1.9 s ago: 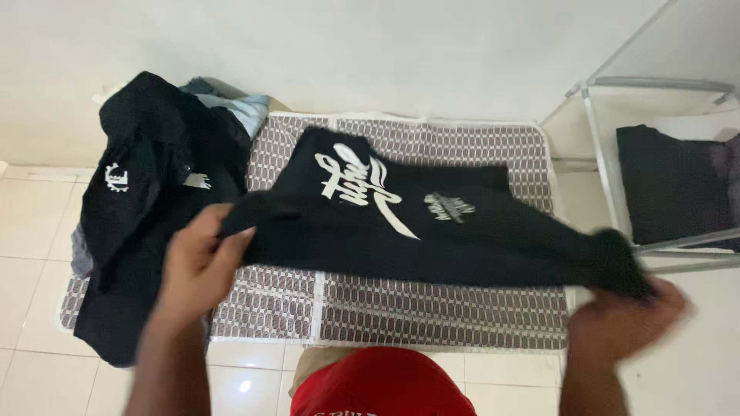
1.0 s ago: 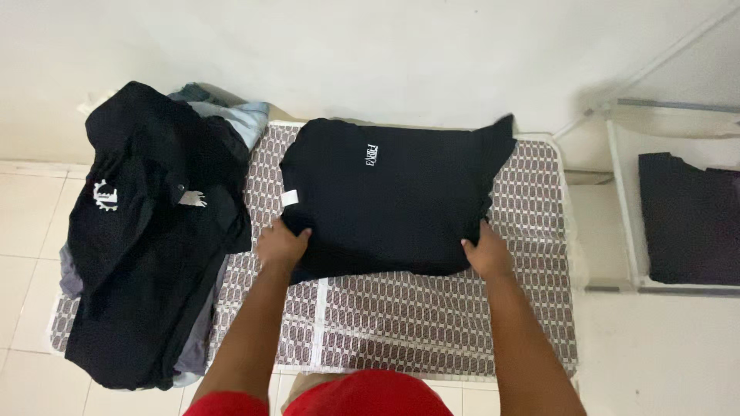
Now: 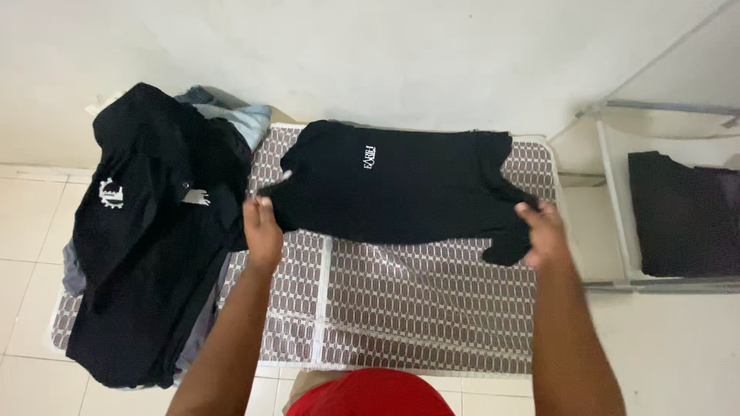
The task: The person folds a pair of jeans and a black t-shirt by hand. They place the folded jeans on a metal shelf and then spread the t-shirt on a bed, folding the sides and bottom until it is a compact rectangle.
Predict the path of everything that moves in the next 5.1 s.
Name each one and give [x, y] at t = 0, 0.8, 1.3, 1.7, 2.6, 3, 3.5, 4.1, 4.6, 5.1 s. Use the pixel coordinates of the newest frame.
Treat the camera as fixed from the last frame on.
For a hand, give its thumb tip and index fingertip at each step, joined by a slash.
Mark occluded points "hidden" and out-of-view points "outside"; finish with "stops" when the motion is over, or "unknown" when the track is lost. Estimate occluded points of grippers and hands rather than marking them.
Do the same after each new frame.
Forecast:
black t-shirt with white lettering: [395, 188] [415, 189] [397, 228] [402, 241] [402, 245] [399, 246] [405, 251] [374, 248] [364, 234] [359, 230]
left hand: [265, 201]/[269, 202] [278, 161]/[280, 154] [288, 288]/[274, 292] [299, 322]/[290, 314] [290, 350]/[277, 340] [280, 329]/[279, 330] [294, 370]/[281, 373] [277, 342]/[261, 339] [269, 330]/[266, 334] [265, 335]/[258, 343]
right hand: [518, 205]/[522, 199] [554, 189]/[552, 187] [516, 289]/[523, 298] [509, 308]/[522, 308] [500, 346]/[510, 342] [512, 340]/[525, 333] [523, 346]/[535, 333] [384, 312]/[385, 294] [260, 265]/[250, 247] [254, 251]/[256, 237]

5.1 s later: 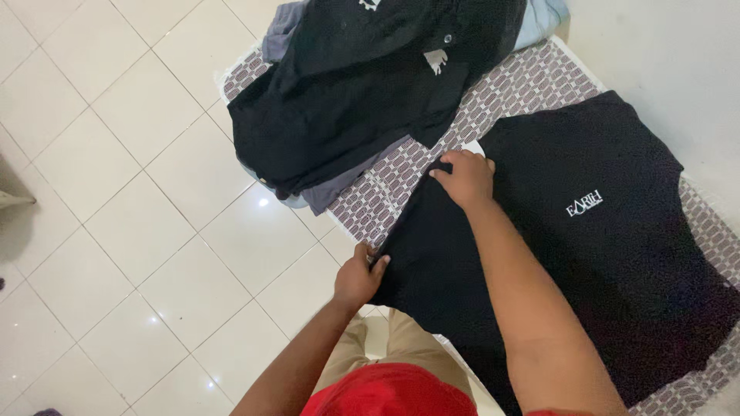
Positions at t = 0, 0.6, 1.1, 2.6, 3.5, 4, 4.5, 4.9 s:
black t-shirt with white lettering: [561, 260] [569, 259] [571, 272] [571, 291] [592, 304] [590, 306] [573, 304] [585, 307]
left hand: [385, 258]/[371, 256] [421, 258]/[418, 225] [428, 262]/[415, 220] [577, 210]/[565, 160] [652, 278]/[661, 231] [647, 279]/[657, 232] [537, 266]/[543, 223] [449, 288]/[454, 242]
right hand: [433, 175]/[444, 162] [465, 197]/[479, 176] [491, 203]/[512, 175] [735, 334]/outside outside [660, 351]/[701, 349] [582, 379]/[618, 372] outside

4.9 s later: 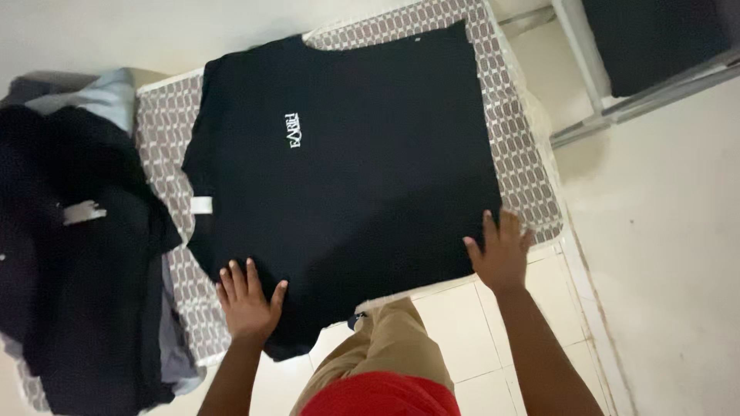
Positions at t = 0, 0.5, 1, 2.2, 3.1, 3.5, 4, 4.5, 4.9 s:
black t-shirt with white lettering: [345, 179] [344, 180] [333, 194] [310, 203] [284, 221] [313, 156] [305, 95] [310, 104] [309, 98]
left hand: [283, 284]/[245, 262] [265, 326]/[236, 330] [241, 329]/[235, 331] [148, 308]/[133, 280] outside/[0, 295] [90, 161]/[104, 192] [202, 169]/[152, 166] [196, 194]/[185, 195] [171, 150]/[160, 148]
right hand: [468, 238]/[492, 211] [492, 258]/[493, 263] [507, 258]/[498, 249] [499, 207]/[505, 194] [567, 100]/[607, 70] [498, 35]/[517, 25] [403, 90]/[417, 79] [414, 161]/[418, 155] [408, 172]/[408, 166]

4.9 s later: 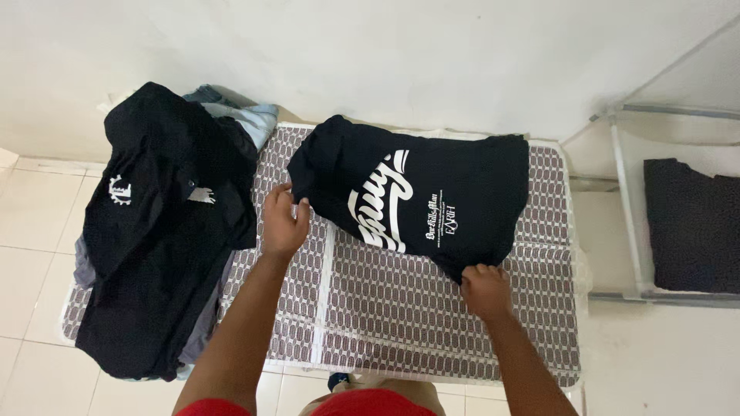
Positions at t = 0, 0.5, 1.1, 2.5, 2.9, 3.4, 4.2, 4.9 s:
black t-shirt with white lettering: [413, 196] [413, 175] [418, 181] [412, 178] [410, 178] [398, 242] [390, 253] [392, 251]
left hand: [303, 199]/[295, 194] [276, 152]/[272, 155] [327, 220]/[307, 210] [321, 206]/[310, 213] [299, 169]/[306, 177] [270, 315]/[266, 312] [286, 270]/[265, 269] [252, 236]/[242, 240]
right hand: [466, 281]/[468, 276] [548, 214]/[554, 208] [514, 223]/[516, 216] [503, 220]/[500, 212] [545, 209]/[546, 205] [505, 317]/[508, 320] [459, 307]/[471, 294] [478, 256]/[507, 244]

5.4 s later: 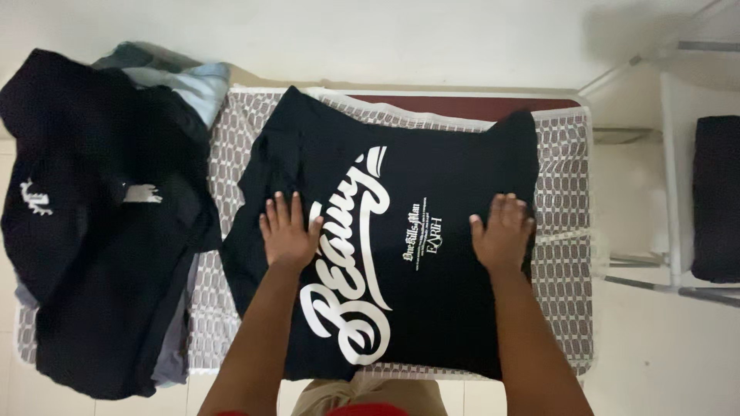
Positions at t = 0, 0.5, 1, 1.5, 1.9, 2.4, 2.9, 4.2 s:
black t-shirt with white lettering: [387, 240] [391, 228] [392, 208] [391, 210] [388, 217] [391, 214] [393, 212] [398, 244]
left hand: [319, 217]/[293, 193] [338, 168]/[308, 130] [319, 89]/[310, 85] [279, 149]/[249, 140] [239, 138]/[220, 139] [350, 212]/[322, 183] [325, 216]/[288, 190] [299, 347]/[262, 318]
right hand: [475, 217]/[502, 197] [495, 159]/[506, 133] [486, 104]/[492, 103] [461, 176]/[483, 152] [459, 186]/[481, 162] [406, 215]/[423, 185] [492, 219]/[524, 197] [453, 366]/[480, 331]

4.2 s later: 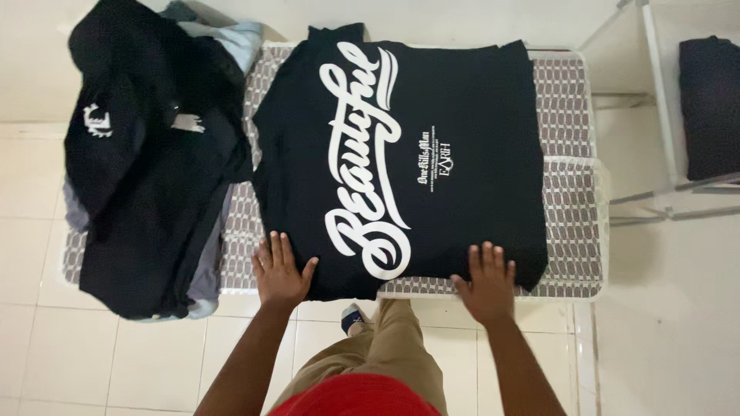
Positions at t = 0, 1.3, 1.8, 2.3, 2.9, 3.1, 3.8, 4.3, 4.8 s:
black t-shirt with white lettering: [402, 164] [394, 170] [393, 163] [393, 140] [392, 131] [392, 129] [390, 133] [387, 130] [378, 128]
left hand: [315, 258]/[281, 234] [287, 289]/[279, 291] [287, 274]/[275, 272] [260, 175]/[267, 184] [274, 142]/[269, 142] [288, 142]/[267, 129] [312, 212]/[281, 192] [269, 218]/[247, 205] [300, 224]/[279, 203]
right hand: [453, 274]/[477, 244] [511, 274]/[512, 269] [529, 242]/[532, 236] [524, 187]/[523, 179] [514, 162]/[515, 158] [507, 158]/[513, 149] [462, 198]/[482, 172] [462, 190]/[489, 167] [295, 192]/[309, 165]

